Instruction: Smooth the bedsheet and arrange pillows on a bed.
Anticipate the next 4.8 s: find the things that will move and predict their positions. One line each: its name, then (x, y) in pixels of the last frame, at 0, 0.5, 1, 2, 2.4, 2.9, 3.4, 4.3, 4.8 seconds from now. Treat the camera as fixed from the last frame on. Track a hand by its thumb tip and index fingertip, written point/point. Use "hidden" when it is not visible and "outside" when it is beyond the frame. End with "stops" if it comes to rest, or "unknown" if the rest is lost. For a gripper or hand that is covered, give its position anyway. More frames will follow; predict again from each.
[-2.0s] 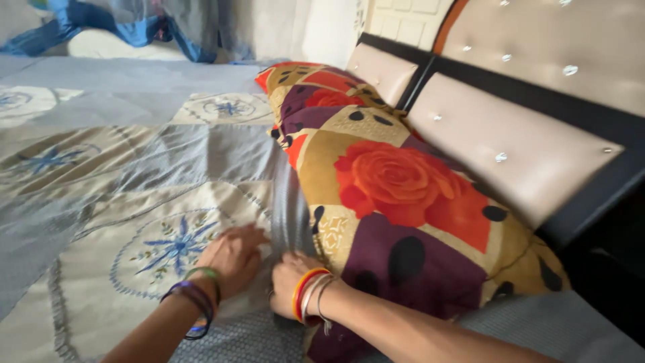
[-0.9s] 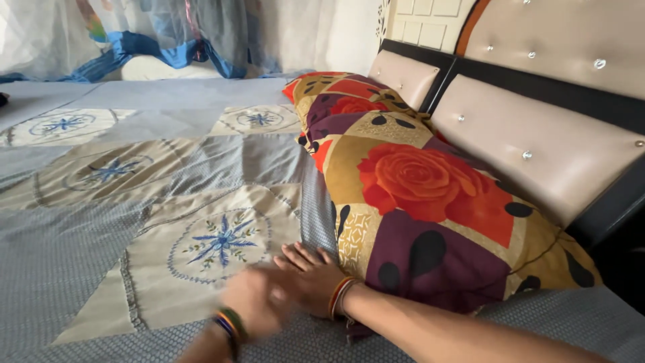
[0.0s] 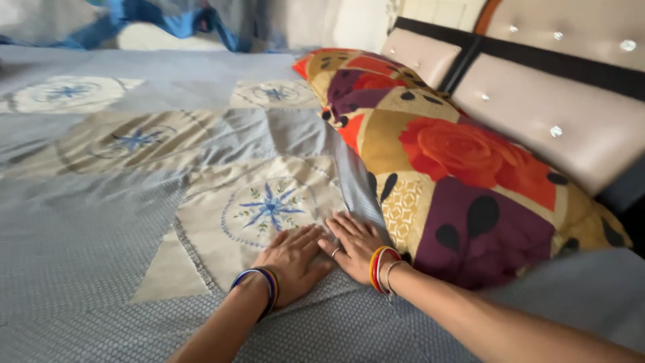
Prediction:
grey-blue patchwork bedsheet: (171, 187) (267, 211) (354, 245) outside (553, 360) (446, 343) (359, 358) outside outside
left hand: (326, 269)/(321, 235) (363, 297)/(374, 260) (481, 362)/(473, 307) outside outside (611, 349)/(583, 314) outside/(521, 355) outside outside
right hand: (324, 248)/(332, 219) (373, 311)/(371, 271) outside/(493, 317) outside outside outside/(644, 319) outside/(517, 327) outside outside

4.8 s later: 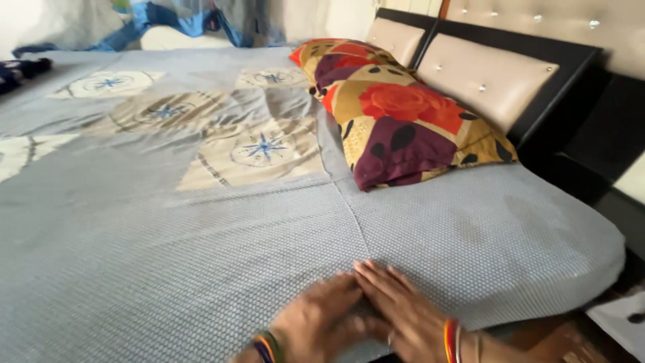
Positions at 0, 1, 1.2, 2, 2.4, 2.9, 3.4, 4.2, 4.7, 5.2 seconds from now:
grey-blue patchwork bedsheet: (232, 192) (108, 213) (97, 218) (122, 234) (155, 236) (170, 238) (193, 228) (220, 237) (232, 299) (176, 323)
left hand: (360, 328)/(353, 281) (72, 288)/(55, 269) (22, 301)/(5, 282) (210, 300)/(211, 276) (235, 359)/(227, 313) outside outside outside outside outside
right hand: (369, 323)/(364, 269) (96, 323)/(94, 277) (44, 344)/(43, 294) (222, 328)/(223, 279) outside/(241, 328) outside outside outside outside outside

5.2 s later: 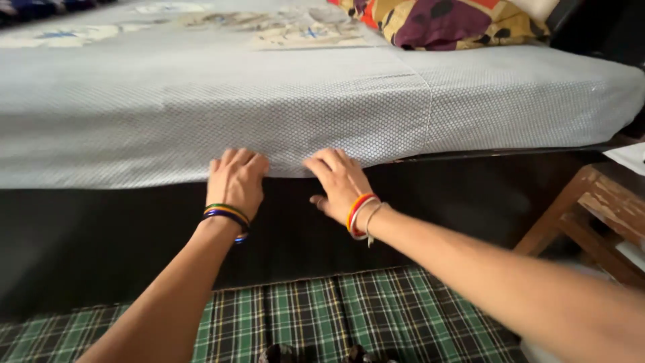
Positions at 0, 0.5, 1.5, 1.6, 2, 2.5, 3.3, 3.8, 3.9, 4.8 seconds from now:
grey-blue patchwork bedsheet: (272, 81) (271, 69) (276, 64) (277, 63) (279, 69) (298, 63) (322, 78) (298, 72) (292, 69) (205, 64)
left hand: (259, 172)/(266, 167) (255, 175)/(264, 168) (291, 150)/(270, 145) (292, 152)/(267, 140) (290, 159)/(267, 152) (374, 161)/(372, 157) (413, 154)/(383, 152) (364, 175)/(364, 168) (332, 179)/(335, 170) (132, 155)/(129, 167)
right hand: (314, 196)/(307, 165) (327, 167)/(320, 162) (298, 188)/(320, 150) (301, 192)/(316, 143) (312, 199)/(314, 150) (392, 173)/(407, 147) (392, 175)/(407, 148) (398, 168)/(409, 160) (388, 168)/(400, 165) (167, 205)/(175, 159)

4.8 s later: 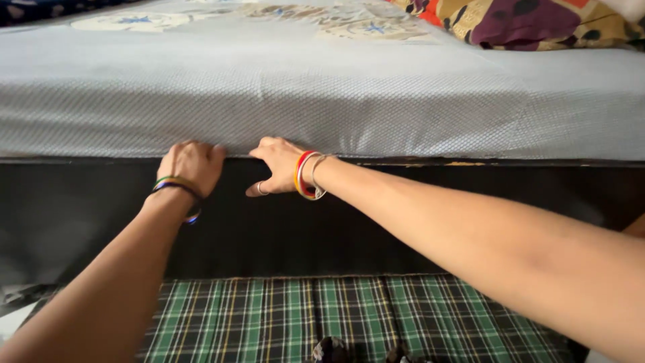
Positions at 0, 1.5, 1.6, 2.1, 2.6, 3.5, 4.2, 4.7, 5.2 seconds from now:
grey-blue patchwork bedsheet: (292, 66) (280, 22) (279, 28) (277, 31) (277, 27) (210, 30) (209, 38) (193, 32) (182, 26)
left hand: (222, 147)/(214, 158) (276, 79)/(269, 93) (277, 56)/(272, 71) (263, 76)/(249, 70) (223, 84)/(196, 78) (75, 77)/(60, 66) (13, 76)/outside (14, 65)/outside (84, 48)/(67, 46)
right hand: (251, 196)/(256, 153) (287, 93)/(285, 103) (293, 73)/(287, 80) (304, 81)/(312, 71) (297, 81)/(308, 70) (84, 83)/(96, 67) (142, 72)/(158, 58) (122, 66)/(143, 54) (92, 67)/(95, 52)

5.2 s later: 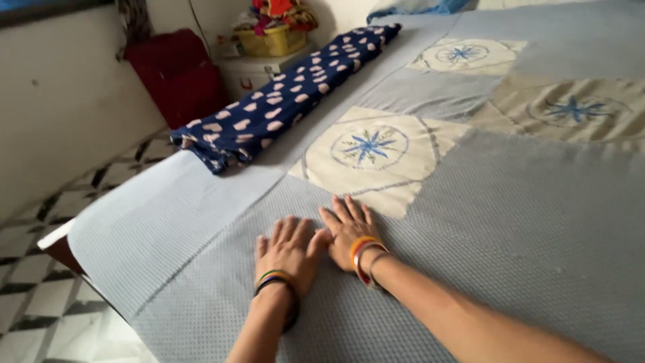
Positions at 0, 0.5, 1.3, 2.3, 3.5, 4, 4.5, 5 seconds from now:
grey-blue patchwork bedsheet: (443, 197) (408, 206) (404, 211) (440, 196) (462, 193) (438, 186) (437, 175) (437, 175)
navy blanket with pink hearts: (282, 98) (282, 98) (282, 98) (282, 98) (282, 98) (298, 127) (305, 123) (299, 114)
left hand: (321, 235)/(301, 215) (200, 248)/(176, 232) (254, 264)/(238, 234) (312, 230)/(311, 210) (253, 183)/(244, 155) (243, 174)/(248, 155) (267, 157)/(272, 151) (269, 178)/(271, 160)
right hand: (320, 236)/(323, 207) (319, 245)/(340, 213) (343, 234)/(363, 211) (332, 233)/(350, 207) (384, 202)/(404, 182) (259, 216)/(284, 194) (266, 217)/(290, 196) (273, 192)/(282, 150)

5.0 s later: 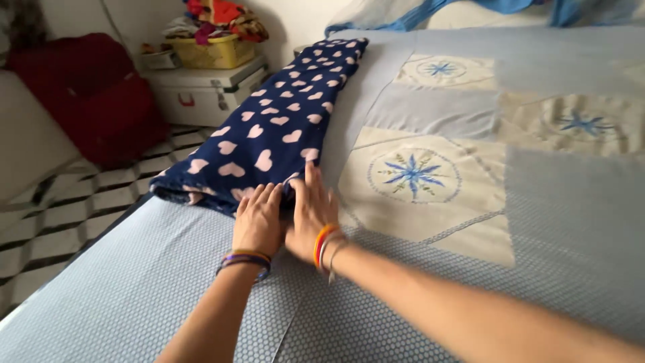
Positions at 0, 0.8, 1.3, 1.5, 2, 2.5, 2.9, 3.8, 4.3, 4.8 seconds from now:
navy blanket with pink hearts: (277, 121) (269, 134) (258, 143) (252, 144) (249, 147) (261, 153) (267, 149) (259, 152) (248, 149) (248, 149)
left hand: (280, 210)/(279, 187) (194, 183)/(178, 201) (220, 178)/(182, 200) (218, 179)/(194, 191) (182, 173)/(167, 187) (182, 182)/(143, 193) (267, 170)/(270, 171) (225, 191)/(184, 190) (280, 231)/(289, 213) (299, 246)/(302, 234)
right hand: (288, 228)/(297, 176) (303, 177)/(309, 179) (283, 162)/(289, 166) (271, 168)/(274, 179) (276, 177)/(273, 183) (288, 191)/(318, 156) (276, 196)/(280, 166) (266, 217)/(310, 187) (246, 159)/(276, 134) (260, 217)/(255, 188)

